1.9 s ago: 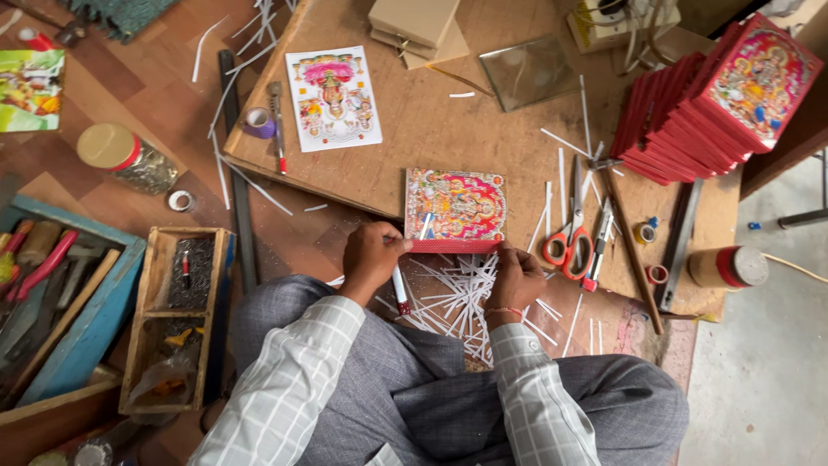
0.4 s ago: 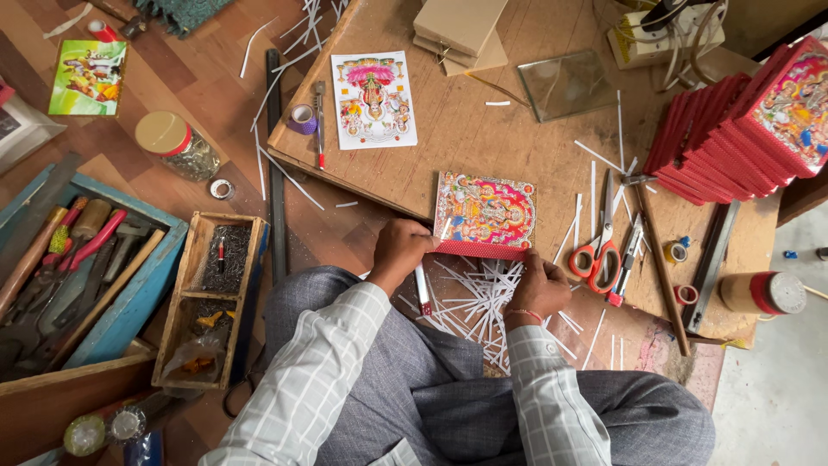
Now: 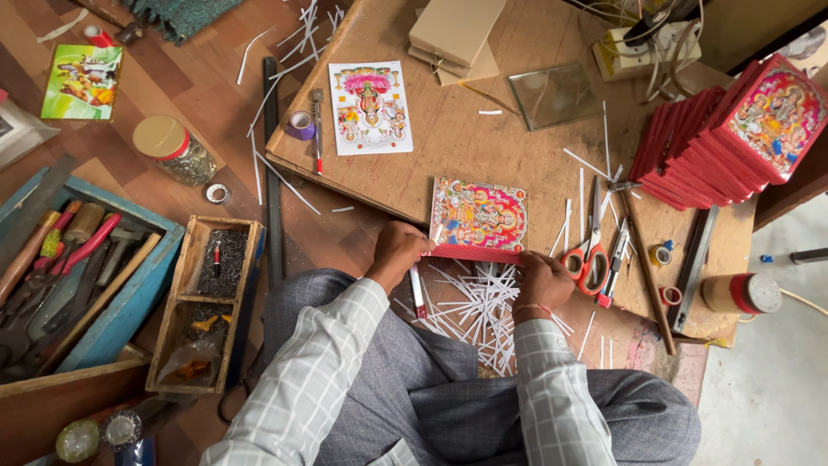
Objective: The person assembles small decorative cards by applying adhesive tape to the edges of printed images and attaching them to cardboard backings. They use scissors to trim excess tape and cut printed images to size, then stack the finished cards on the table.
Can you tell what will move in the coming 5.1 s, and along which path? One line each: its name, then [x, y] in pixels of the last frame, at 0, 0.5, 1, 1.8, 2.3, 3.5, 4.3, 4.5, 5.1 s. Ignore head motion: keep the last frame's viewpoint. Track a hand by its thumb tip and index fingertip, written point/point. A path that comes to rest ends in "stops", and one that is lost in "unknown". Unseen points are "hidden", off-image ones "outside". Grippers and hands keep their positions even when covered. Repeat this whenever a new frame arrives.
red-edged deity picture card: [479, 217] [471, 218] [467, 218] [481, 235] [515, 234] [505, 229] [481, 227] [475, 229] [491, 236]
left hand: [432, 244]/[426, 247] [424, 244]/[415, 254] [421, 246]/[415, 252] [440, 268]/[435, 273] [477, 292]/[460, 285] [471, 186]/[469, 194] [476, 187]/[472, 198] [475, 187]/[472, 197] [481, 212]/[497, 203]
right hand: [530, 255]/[529, 250] [432, 278]/[432, 247] [488, 282]/[505, 248] [510, 275]/[516, 274] [508, 264]/[510, 275] [547, 229]/[547, 235] [488, 231]/[488, 212] [492, 222]/[491, 207] [499, 219]/[500, 207]

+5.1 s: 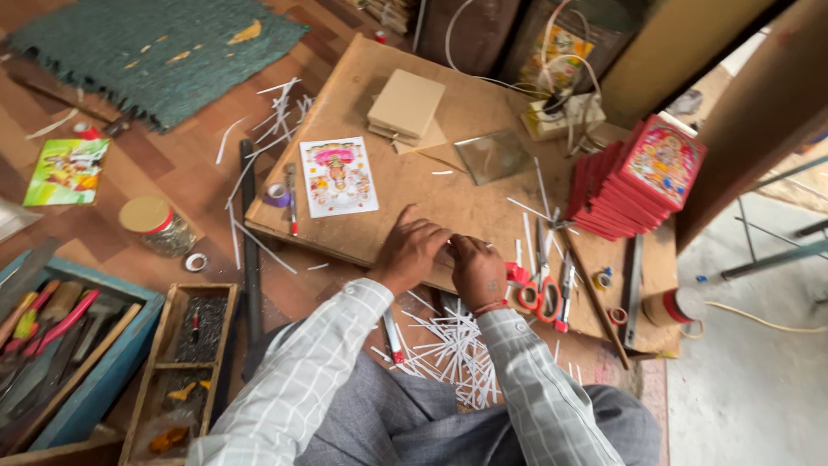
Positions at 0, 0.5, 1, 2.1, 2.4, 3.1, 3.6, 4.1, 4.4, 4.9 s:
small roll of red tape: [519, 274] [511, 273] hidden hidden [475, 329] [463, 324] [447, 320] [401, 303] hidden hidden
left hand: [436, 243]/[448, 235] [504, 276]/[509, 266] [515, 269]/[516, 272] [426, 216]/[418, 204] [437, 299]/[436, 309] [461, 347]/[452, 335] [437, 333]/[437, 325] [414, 310]/[399, 302] [420, 308]/[413, 299] [420, 303]/[413, 300]
right hand: [452, 249]/[452, 239] [527, 269]/[520, 263] [527, 267]/[526, 258] [500, 262]/[501, 255] [483, 300]/[479, 298] [476, 299]/[468, 302] [475, 299]/[467, 298] [476, 300]/[468, 300] [478, 328]/[482, 308] [471, 319]/[475, 315]

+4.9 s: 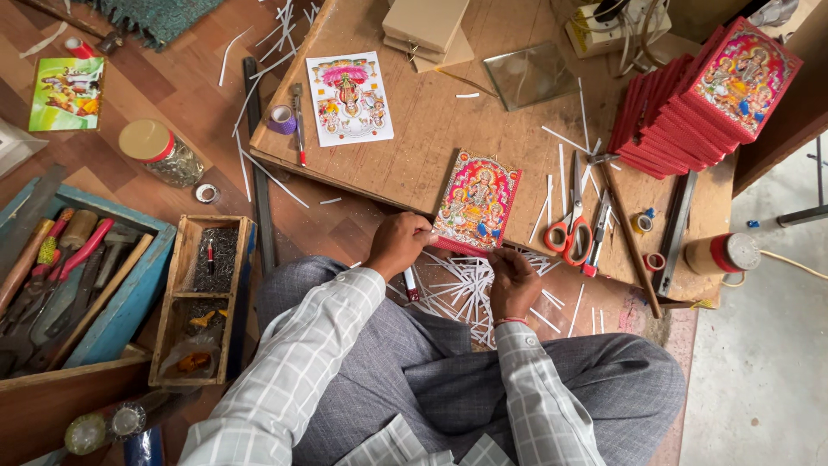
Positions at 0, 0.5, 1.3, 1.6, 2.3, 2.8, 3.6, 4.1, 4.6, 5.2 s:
red-edged deity picture card: [477, 202] [476, 203] [474, 202] [475, 201] [501, 199] [504, 205] [489, 198] [500, 196] [505, 198] [495, 193]
small roll of red tape: hidden hidden hidden hidden [485, 264] [533, 288] [545, 243] [552, 217] [553, 212] hidden
left hand: [436, 237]/[429, 233] [435, 234]/[429, 233] [437, 241]/[435, 243] [436, 240]/[436, 243] [466, 245]/[464, 240] [429, 179]/[440, 180] [477, 172]/[473, 174] [479, 162]/[477, 168] [484, 159]/[480, 167] [482, 148]/[469, 144]
right hand: [491, 255]/[496, 251] [491, 254]/[494, 253] [504, 247]/[508, 243] [459, 241]/[465, 245] [503, 246]/[501, 237] [544, 266]/[542, 250] [531, 200]/[530, 193] [538, 189]/[542, 191] [547, 189]/[560, 171] [515, 184]/[512, 172]

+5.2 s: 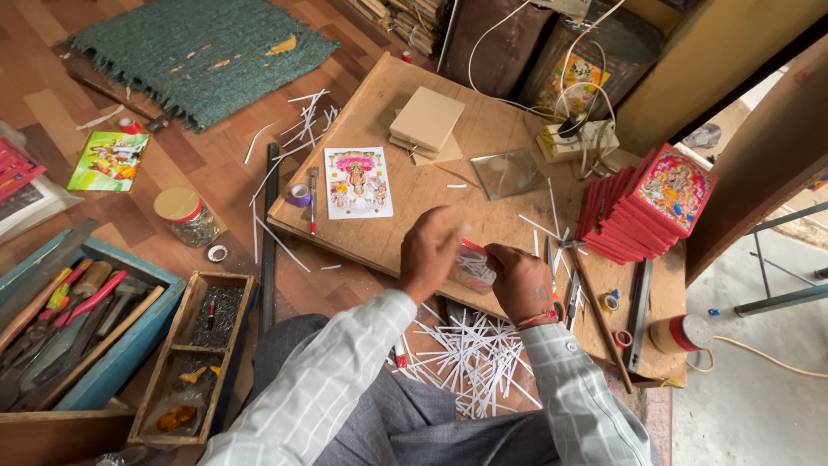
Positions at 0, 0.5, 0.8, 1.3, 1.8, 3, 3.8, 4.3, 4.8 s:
red-edged deity picture card: [474, 265] [473, 265] [474, 265] [482, 258] [459, 275] [456, 286] stops
left hand: [462, 228]/[453, 224] [464, 246]/[461, 243] [462, 247]/[457, 240] [468, 275]/[462, 261] [455, 358]/[463, 345] [406, 305]/[405, 294] [404, 303]/[401, 294] [404, 296]/[400, 293] [404, 294]/[399, 292]
right hand: [491, 259]/[488, 249] [506, 269]/[503, 259] [510, 272]/[508, 262] [520, 273]/[520, 268] [482, 310]/[476, 310] [488, 315]/[484, 315] [477, 339]/[487, 324] [481, 329]/[486, 324] [481, 327]/[485, 325]

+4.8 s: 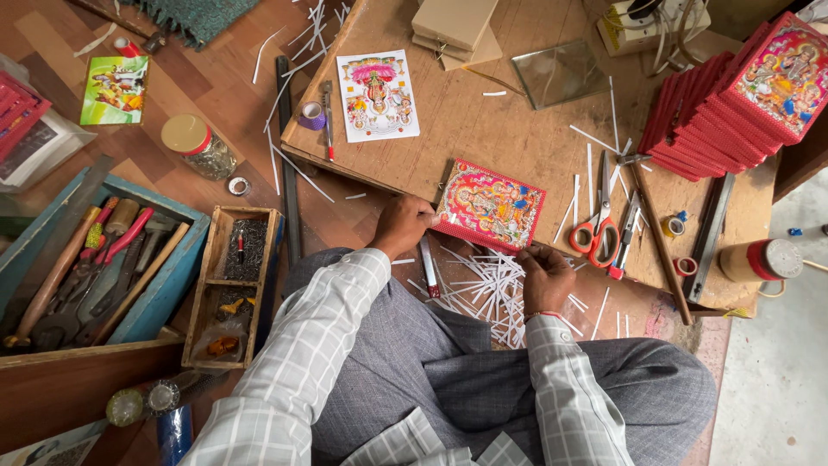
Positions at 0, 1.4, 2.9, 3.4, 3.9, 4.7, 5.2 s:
red-edged deity picture card: [489, 207] [488, 206] [512, 188] [519, 191] [504, 186] [488, 180] [474, 172]
left hand: [438, 220]/[432, 218] [432, 217]/[430, 219] [522, 179]/[525, 174] [536, 176]/[526, 180] [495, 143]/[476, 146] [474, 147]/[465, 155] [463, 137]/[463, 138]
right hand: [523, 253]/[527, 251] [497, 236]/[506, 242] [540, 198]/[539, 189] [544, 189]/[548, 195] [545, 188]/[547, 196] [509, 193]/[508, 181] [495, 173]/[496, 163]

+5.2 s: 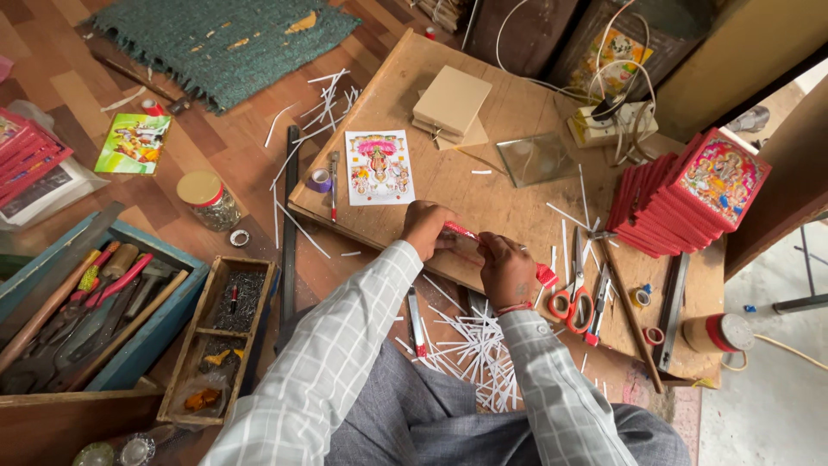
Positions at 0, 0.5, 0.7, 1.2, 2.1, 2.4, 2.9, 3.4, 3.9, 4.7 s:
red-edged deity picture card: [463, 243] [469, 246] [466, 243] [489, 252] [507, 264] [486, 252] [482, 269] stops
small roll of red tape: [546, 276] [546, 276] [546, 276] [547, 277] hidden hidden [495, 327] [484, 328] [479, 324] [427, 298]
left hand: [455, 211]/[454, 212] [461, 233]/[460, 231] [451, 229]/[447, 223] [524, 272]/[531, 259] [503, 255]/[497, 251] [455, 230]/[453, 221] [457, 296]/[457, 302] [467, 314]/[468, 314] [466, 313]/[453, 314] [439, 306]/[424, 306]
right hand: [483, 245]/[484, 236] [481, 249]/[482, 240] [481, 248]/[482, 239] [579, 252]/[579, 243] [543, 264]/[567, 249] [536, 257]/[536, 245] [508, 298]/[503, 300] [505, 301]/[498, 303] [502, 302]/[495, 301] [497, 304]/[497, 310]

